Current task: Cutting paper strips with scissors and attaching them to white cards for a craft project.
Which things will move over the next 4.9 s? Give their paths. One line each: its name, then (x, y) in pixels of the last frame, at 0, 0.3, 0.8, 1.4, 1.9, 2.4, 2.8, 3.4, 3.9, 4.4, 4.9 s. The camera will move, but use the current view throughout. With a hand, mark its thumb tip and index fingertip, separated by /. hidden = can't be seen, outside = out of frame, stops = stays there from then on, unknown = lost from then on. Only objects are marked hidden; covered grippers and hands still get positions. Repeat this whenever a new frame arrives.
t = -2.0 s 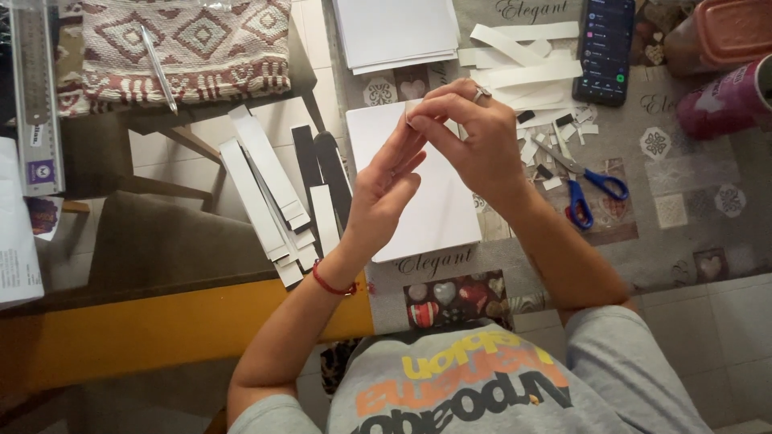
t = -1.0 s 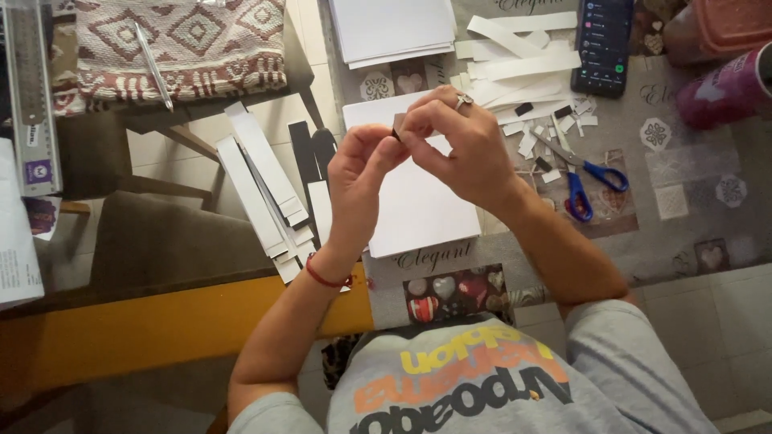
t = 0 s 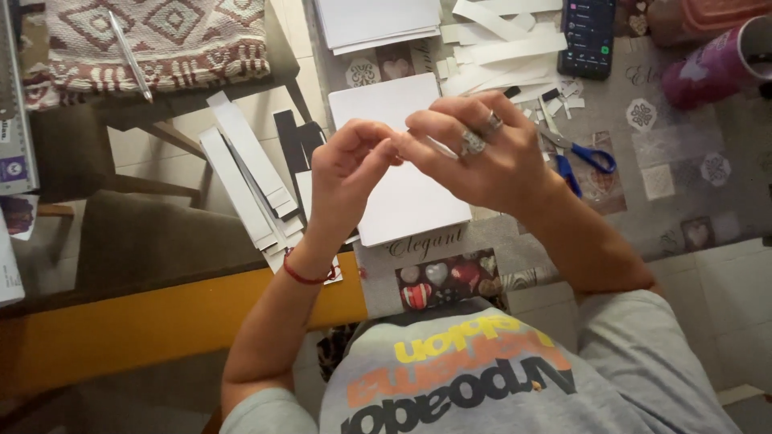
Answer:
black adhesive strip: (397, 142) (389, 118) (347, 89) (399, 149) (396, 140) (397, 122) stops
white backing paper strip: (439, 147) (448, 132) (560, 35) (559, 48) stops
left hand: (394, 142)/(393, 144) (358, 118)/(364, 116) (314, 101)/(318, 98) (366, 155)/(377, 151) (343, 151)/(360, 140) (347, 126)/(350, 114) (354, 121)/(350, 125) (345, 120)/(338, 102) (345, 117)/(335, 109) (348, 117)/(344, 117) (348, 119)/(344, 119)
right hand: (396, 135)/(393, 129) (467, 131)/(475, 130) (571, 92)/(568, 83) (450, 96)/(427, 107) (439, 131)/(431, 129) (446, 108)/(441, 102) (442, 102)/(435, 101) (439, 104)/(440, 99) stops

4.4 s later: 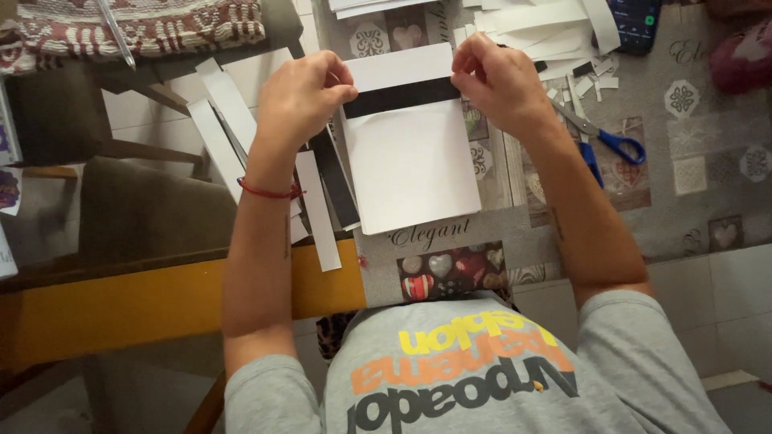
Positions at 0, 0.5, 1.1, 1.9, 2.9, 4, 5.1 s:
black adhesive strip: (403, 96) (402, 97) (403, 98) (402, 98) (403, 99) (367, 107) (399, 99)
left hand: (353, 90)/(348, 89) (352, 92)/(348, 91) (353, 92)/(349, 93) (352, 93)/(349, 94) (363, 97)/(324, 79) (343, 98)/(342, 91) (333, 93)/(336, 65)
right hand: (457, 77)/(458, 72) (455, 77)/(458, 72) (455, 80)/(457, 74) (453, 80)/(456, 72) (477, 70)/(485, 56) (374, 107)/(381, 103) (452, 99)/(451, 82)

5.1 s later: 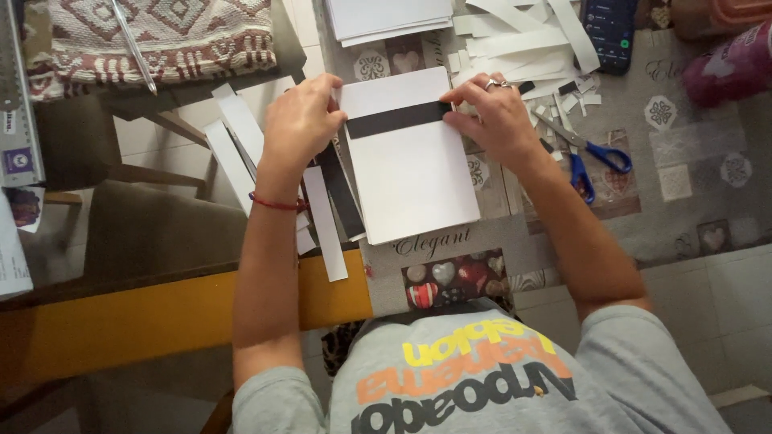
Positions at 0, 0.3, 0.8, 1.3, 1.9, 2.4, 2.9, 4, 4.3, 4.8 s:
black adhesive strip: (398, 118) (398, 120) (398, 120) (398, 119) (399, 117) (391, 100) (386, 58) hidden hidden hidden
white card: (405, 156) (405, 156) (405, 156) (406, 155) (405, 155) (395, 138) (389, 96) outside outside (380, 0)
left hand: (338, 113)/(340, 89) (329, 104)/(336, 88) (338, 93)/(339, 84) (326, 91)/(339, 81) (361, 99)/(349, 81) (344, 66)/(345, 72) (331, 48)/(332, 39) (267, 40)/(277, 21) (265, 40)/(272, 19) (260, 39)/(259, 26)
right hand: (447, 118)/(446, 102) (446, 118)/(446, 100) (447, 119)/(446, 100) (447, 119)/(446, 100) (446, 119)/(447, 94) (454, 107)/(461, 70) (451, 119)/(446, 119) outside outside (326, 155)/(317, 130)

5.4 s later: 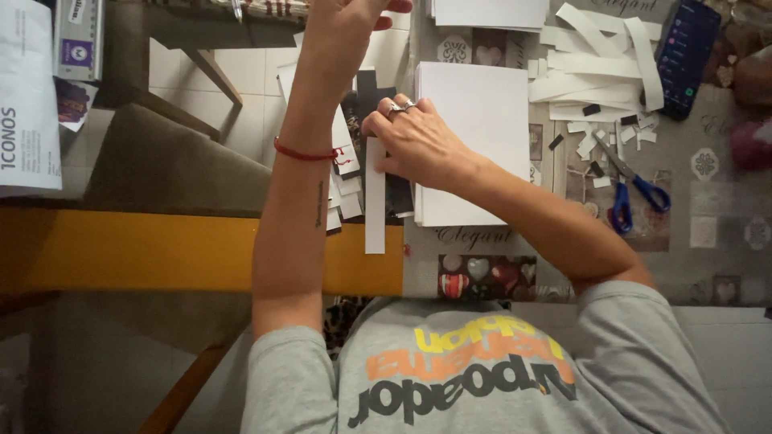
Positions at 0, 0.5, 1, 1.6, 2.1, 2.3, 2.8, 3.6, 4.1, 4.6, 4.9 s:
white-backed adhesive strip: (375, 195) (476, 142) (511, 117) (395, 32) (491, 83) (536, 78) (532, 80) (472, 115) (475, 105) stops
black paper strip: hidden hidden (585, 94) (397, 123) (436, 130) (461, 135) stops
left hand: outside (487, 64)/(502, 58) (525, 95)/(530, 77) outside (495, 58)/(504, 43) (516, 88)/(536, 34) (498, 91)/(520, 67) (403, 106)/(392, 120) (402, 107)/(394, 125) (413, 113)/(400, 126) (411, 117)/(399, 129)
right hand: (382, 163)/(371, 134) (502, 81)/(509, 79) (555, 62)/(532, 62) (417, 71)/(417, 94) (526, 44)/(529, 46) (545, 51)/(550, 44) (561, 66)/(569, 71) (534, 111)/(531, 117) (536, 101)/(533, 108) (528, 102)/(525, 114) (532, 105)/(523, 116)

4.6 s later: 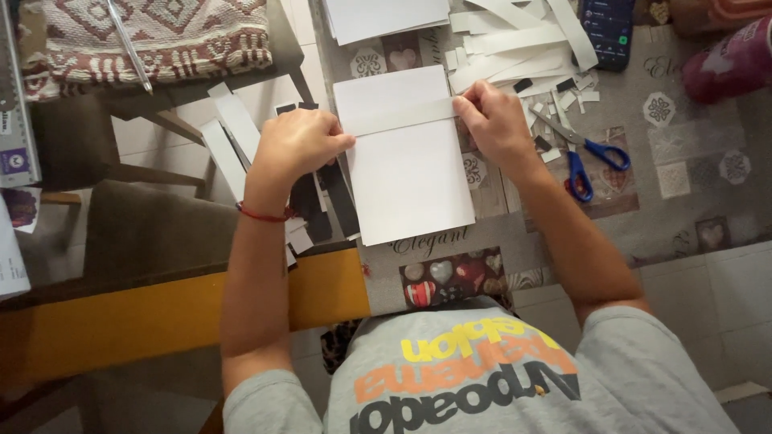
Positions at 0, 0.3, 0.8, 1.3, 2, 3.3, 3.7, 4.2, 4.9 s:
white-backed adhesive strip: (401, 117) (403, 117) (403, 117) (401, 116) (440, 108) (481, 123) (481, 129) stops
blue-handled scissors: (575, 145) (575, 145) (575, 145) (575, 145) (562, 119) (543, 184) (535, 174) (535, 175) (550, 174)
left hand: (343, 139)/(335, 154) (343, 143)/(336, 156) (341, 143)/(336, 158) (347, 139)/(337, 154) (393, 122)/(395, 116) (422, 124)/(434, 119) (425, 130)/(436, 124) (424, 129)/(436, 123) (431, 131)/(442, 127)
right hand: (458, 98)/(460, 110) (463, 100)/(459, 112) (460, 102)/(458, 115) (461, 101)/(457, 115) (548, 132)/(556, 116) (513, 222)/(525, 195) (507, 210)/(514, 191) (507, 210)/(515, 196) (513, 202)/(526, 199)

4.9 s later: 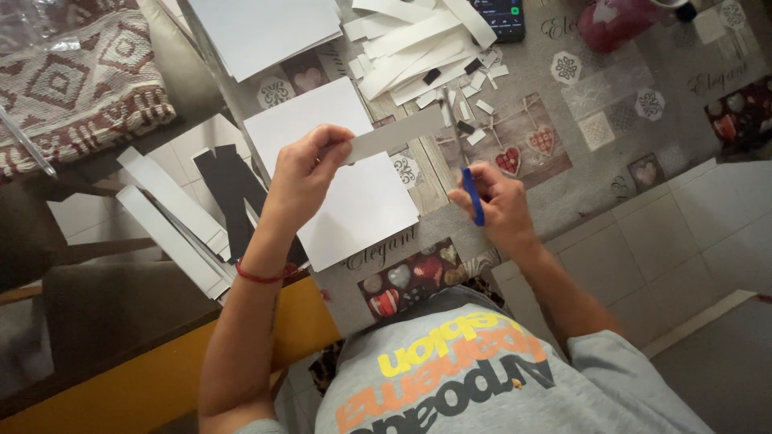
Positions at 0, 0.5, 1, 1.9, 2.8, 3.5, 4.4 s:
white-backed adhesive strip: (394, 134) (353, 101) (321, 84) (277, 82) stops
blue-handled scissors: (464, 163) (499, 126) (476, 141) stops
left hand: (345, 147)/(355, 140) (313, 129)/(319, 132) (319, 131)/(318, 128) (298, 118)/(280, 77) (310, 128)/(283, 82) stops
right hand: (446, 195)/(458, 188) (512, 165)/(537, 124) (323, 53)/(322, 43) (284, 103)/(280, 92) (292, 99)/(289, 93) (287, 92)/(284, 86) (284, 96)/(281, 85)

